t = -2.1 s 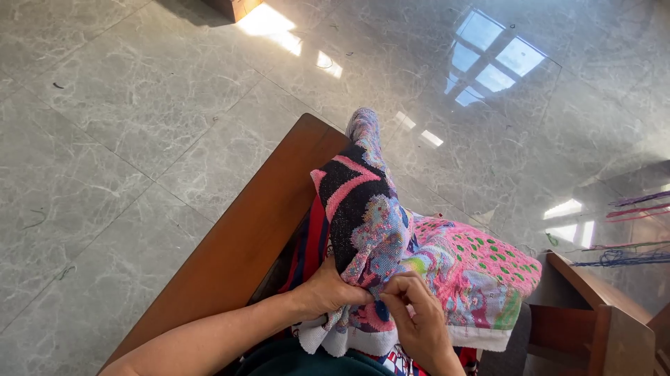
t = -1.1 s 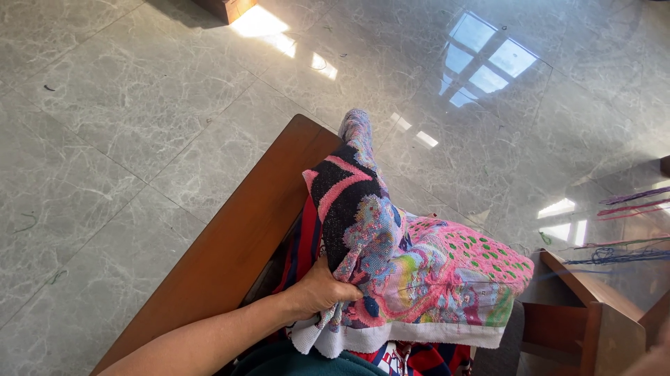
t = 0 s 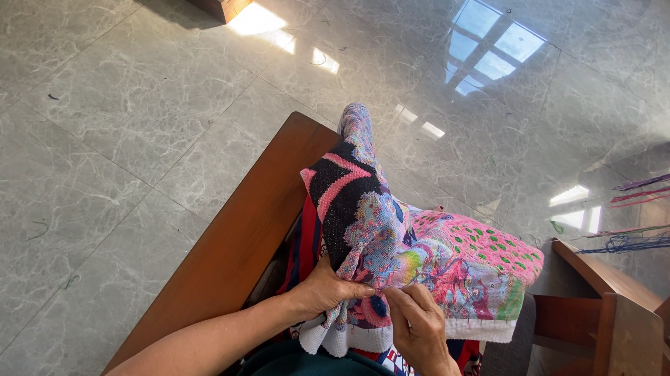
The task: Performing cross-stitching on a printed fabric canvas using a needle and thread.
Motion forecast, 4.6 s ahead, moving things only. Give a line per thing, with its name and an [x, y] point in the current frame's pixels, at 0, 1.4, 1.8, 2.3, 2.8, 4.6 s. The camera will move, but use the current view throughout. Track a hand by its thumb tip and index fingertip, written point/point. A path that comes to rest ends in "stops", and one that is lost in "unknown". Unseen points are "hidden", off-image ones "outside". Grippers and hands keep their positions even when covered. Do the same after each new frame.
needle with dark blue thread: [381, 290] [378, 291] [379, 293] [378, 294] [389, 297] [452, 343]
left hand: [375, 291]/[356, 243] [376, 292]/[364, 255] [373, 298]/[378, 273] [373, 299]/[377, 269] [379, 297]/[371, 256] [377, 300]/[358, 252]
right hand: [388, 300]/[385, 288] [384, 298]/[382, 291] [388, 294]/[384, 294] [385, 296]/[382, 294] [397, 295]/[400, 303] [445, 332]/[448, 328]

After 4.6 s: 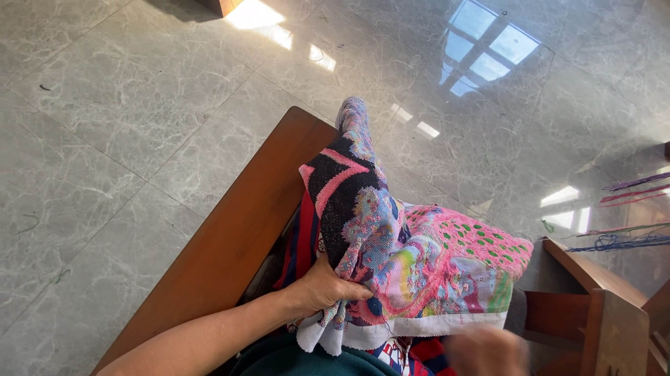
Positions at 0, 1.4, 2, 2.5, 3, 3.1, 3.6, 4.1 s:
needle with dark blue thread: [445, 336] [373, 286] [373, 284] [371, 281] [372, 282] [373, 282] [378, 283] [378, 276]
left hand: [373, 294]/[355, 247] [369, 292]/[357, 247] [368, 284]/[364, 262] [368, 281]/[369, 275] [371, 281]/[373, 270] [372, 283]/[372, 265] [371, 282]/[364, 250] [370, 279]/[359, 241]
right hand: [439, 326]/[442, 323] [376, 291]/[374, 289] [374, 293]/[376, 286] [373, 291]/[376, 288] [375, 288]/[380, 285] [377, 288]/[385, 283] [384, 288]/[385, 289] [386, 277]/[386, 285]

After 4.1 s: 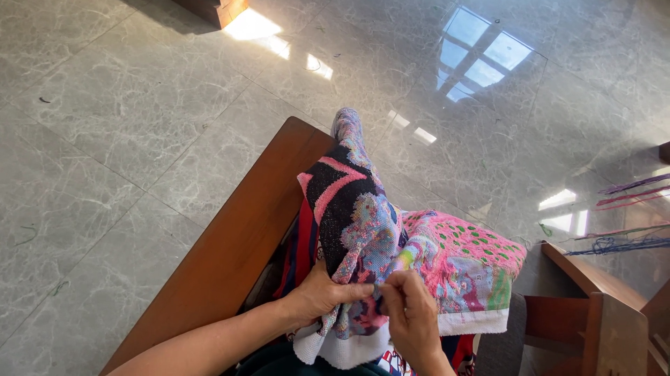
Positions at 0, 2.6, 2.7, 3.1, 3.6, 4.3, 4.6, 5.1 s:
needle with dark blue thread: [379, 285] hidden [484, 311] [385, 276] [377, 289] stops
left hand: [372, 288]/[360, 250] [362, 309]/[368, 286] [361, 311]/[366, 289] [364, 292]/[364, 264] [371, 295]/[358, 259] [369, 293]/[361, 260] [370, 292]/[363, 261] [367, 292]/[358, 256]

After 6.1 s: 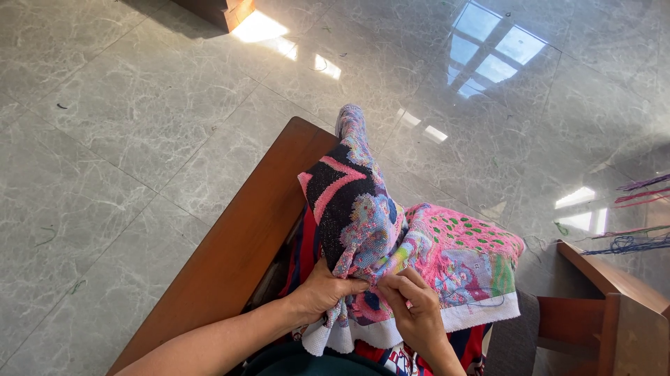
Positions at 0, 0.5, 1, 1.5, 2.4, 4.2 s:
colorful printed cross-stitch canvas: [395, 247] [394, 247] [391, 244] [380, 243] [409, 255] [411, 253]
needle with dark blue thread: [376, 283] [374, 285] [380, 286] [495, 274] [493, 309] hidden
right hand: [380, 287]/[377, 285] [378, 286]/[379, 290] [393, 282]/[392, 283] [504, 252]/[508, 258] [489, 309]/[498, 302] [490, 361]/[487, 357]

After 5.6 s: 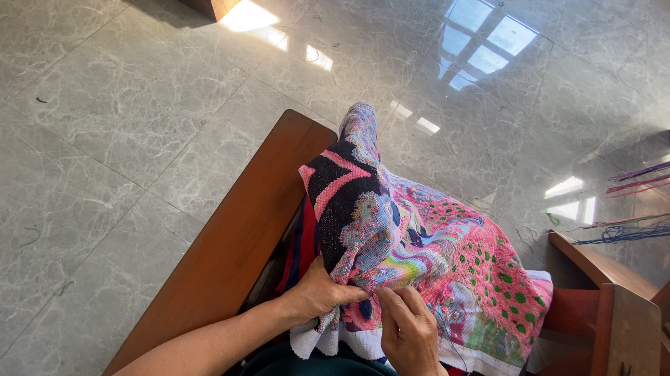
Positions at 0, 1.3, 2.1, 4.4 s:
right hand: [383, 298]/[377, 289] [380, 296]/[375, 288] [379, 293]/[378, 296] [435, 329]/[426, 330]

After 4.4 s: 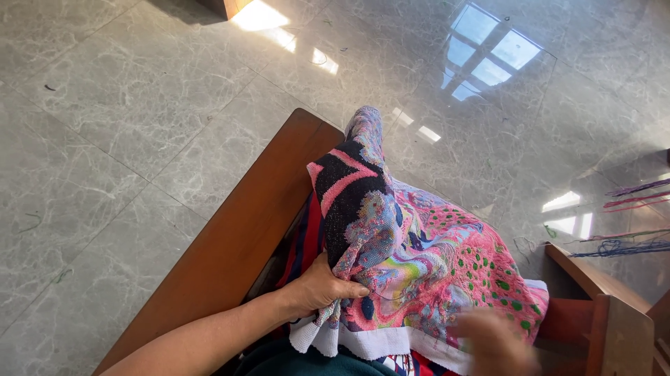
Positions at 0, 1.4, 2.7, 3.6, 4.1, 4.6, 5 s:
right hand: [433, 329]/[424, 330] [380, 297]/[376, 290] [384, 299]/[385, 304] unknown

